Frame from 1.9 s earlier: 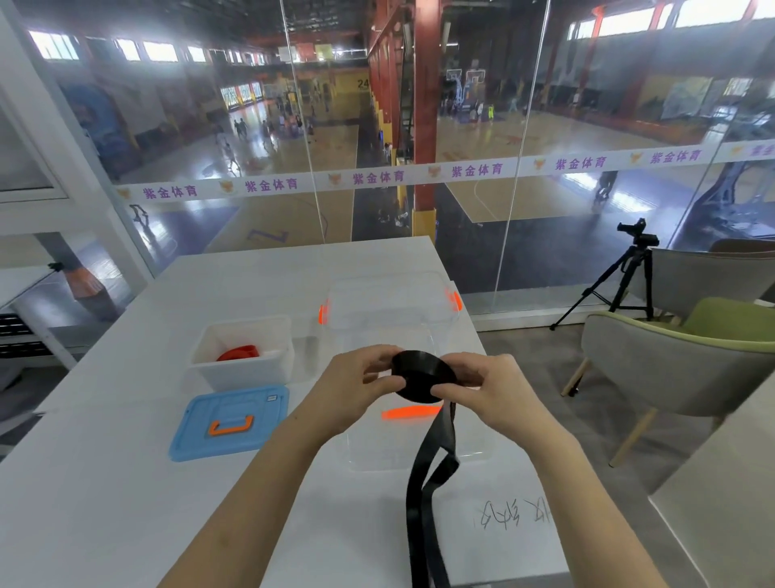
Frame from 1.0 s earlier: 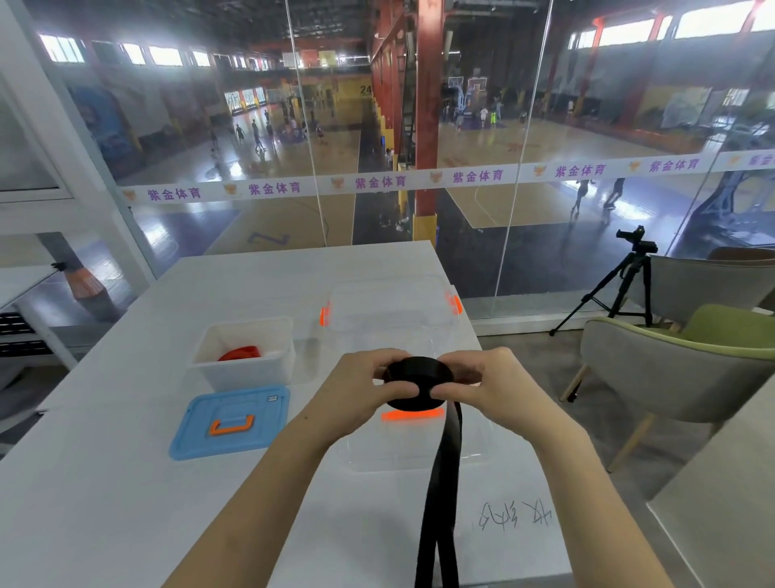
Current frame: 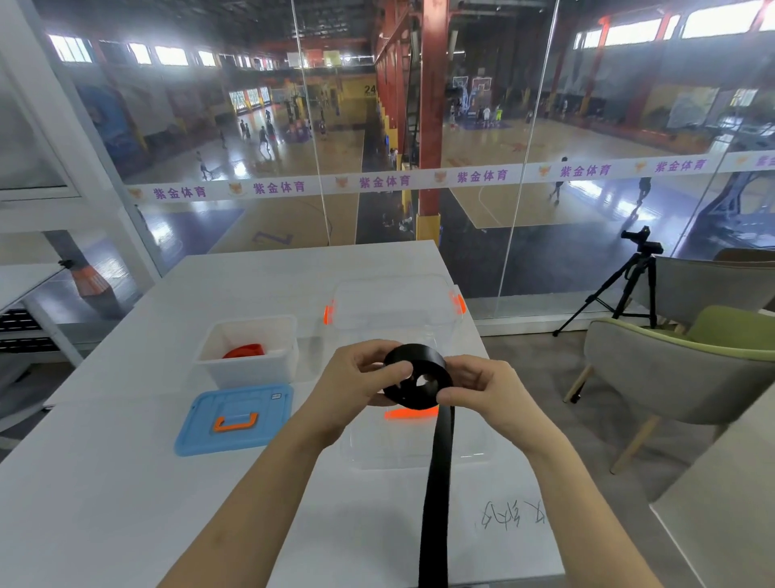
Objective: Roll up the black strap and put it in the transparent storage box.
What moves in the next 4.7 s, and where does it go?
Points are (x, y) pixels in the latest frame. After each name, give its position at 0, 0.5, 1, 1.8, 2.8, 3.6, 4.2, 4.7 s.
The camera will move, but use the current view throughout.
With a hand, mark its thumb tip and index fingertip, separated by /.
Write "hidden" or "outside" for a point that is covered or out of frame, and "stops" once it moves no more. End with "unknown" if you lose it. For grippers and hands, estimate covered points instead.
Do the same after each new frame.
black strap: (418, 378) (419, 378) (420, 366) (423, 379) (423, 393) (423, 400) (421, 396) (422, 386)
left hand: (406, 364)/(415, 353) (414, 372)/(420, 346) (401, 359)/(410, 338) (396, 377)/(405, 361) (421, 385)/(427, 367) (416, 396)/(426, 378) (401, 392)/(406, 358) (399, 378)/(405, 364)
right hand: (440, 397)/(431, 368) (429, 383)/(425, 359) (441, 375)/(437, 349) (446, 389)/(439, 367) (438, 399)/(433, 386) (434, 402)/(431, 392) (439, 399)/(435, 380) (443, 386)/(437, 361)

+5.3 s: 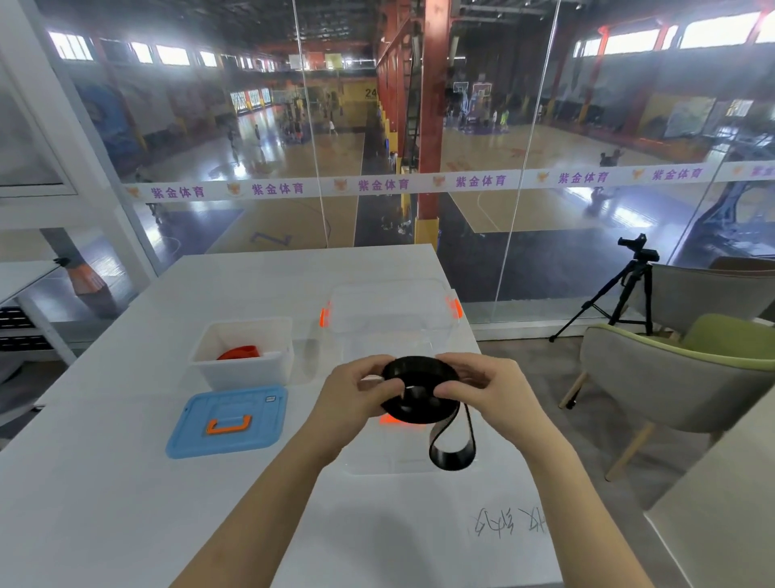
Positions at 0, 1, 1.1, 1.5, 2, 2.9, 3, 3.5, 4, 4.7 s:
black strap: (421, 392) (370, 386) (358, 393) (316, 349) (285, 358) (357, 295) (356, 295) (360, 303) (358, 331) (360, 336)
left hand: (397, 380)/(406, 366) (357, 382)/(361, 363) (351, 384)/(357, 366) (301, 347)/(307, 339) (283, 357)/(294, 347) (345, 298)/(351, 304) (345, 298)/(350, 306) (343, 304)/(324, 293) (345, 307)/(325, 297) (344, 314)/(325, 298)
right hand: (438, 390)/(434, 361) (390, 375)/(387, 356) (371, 383)/(368, 365) (347, 351)/(347, 331) (315, 352)/(321, 338) (371, 299)/(371, 288) (370, 297)/(369, 289) (373, 305)/(371, 305) (370, 332)/(371, 333) (366, 335)/(376, 330)

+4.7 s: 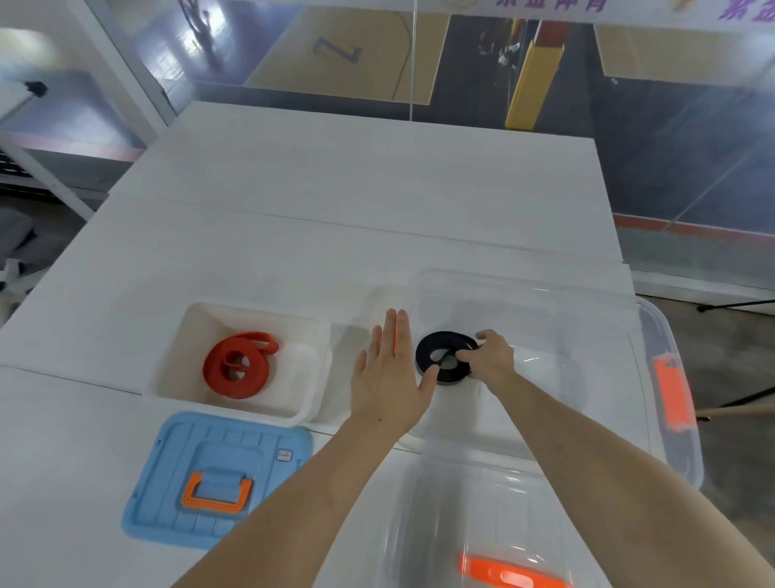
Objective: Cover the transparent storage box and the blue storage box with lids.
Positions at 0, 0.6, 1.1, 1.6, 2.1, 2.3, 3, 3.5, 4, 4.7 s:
transparent lid with orange handle: (512, 570) (512, 570) (512, 570) outside outside (588, 564) (535, 369) stops
left hand: (432, 361)/(397, 312) (447, 464)/(422, 400) outside/(402, 536) outside/(403, 558) outside outside/(408, 541) (473, 398)/(425, 345) (488, 433)/(418, 353) (382, 541)/(363, 487) (150, 520)/(148, 476)
right hand: (457, 357)/(475, 342) (542, 463)/(537, 439) outside outside outside outside (633, 429)/(652, 395) (630, 441)/(651, 395) (497, 538)/(502, 503) (241, 537)/(268, 502)

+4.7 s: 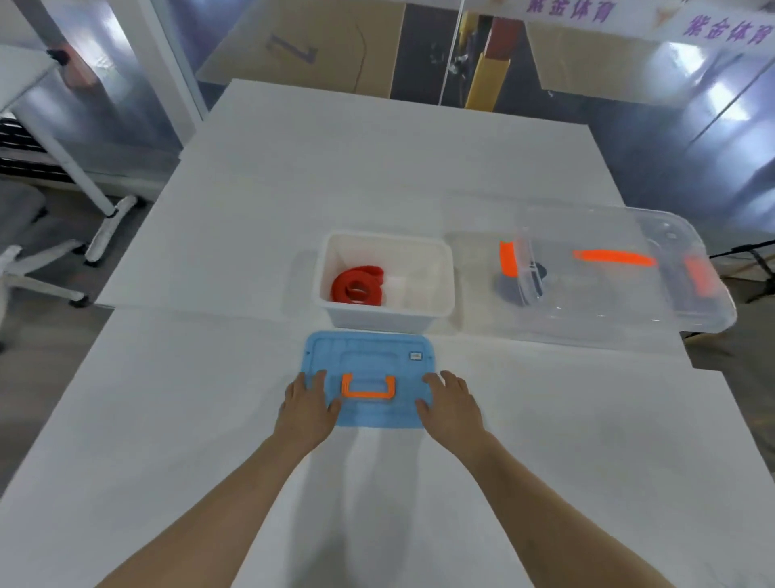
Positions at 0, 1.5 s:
blue lid with orange handle: (368, 378) (386, 272)
left hand: (338, 397)/(319, 371) (364, 301)/(338, 266)
right hand: (419, 398)/(427, 378) (417, 299)/(429, 278)

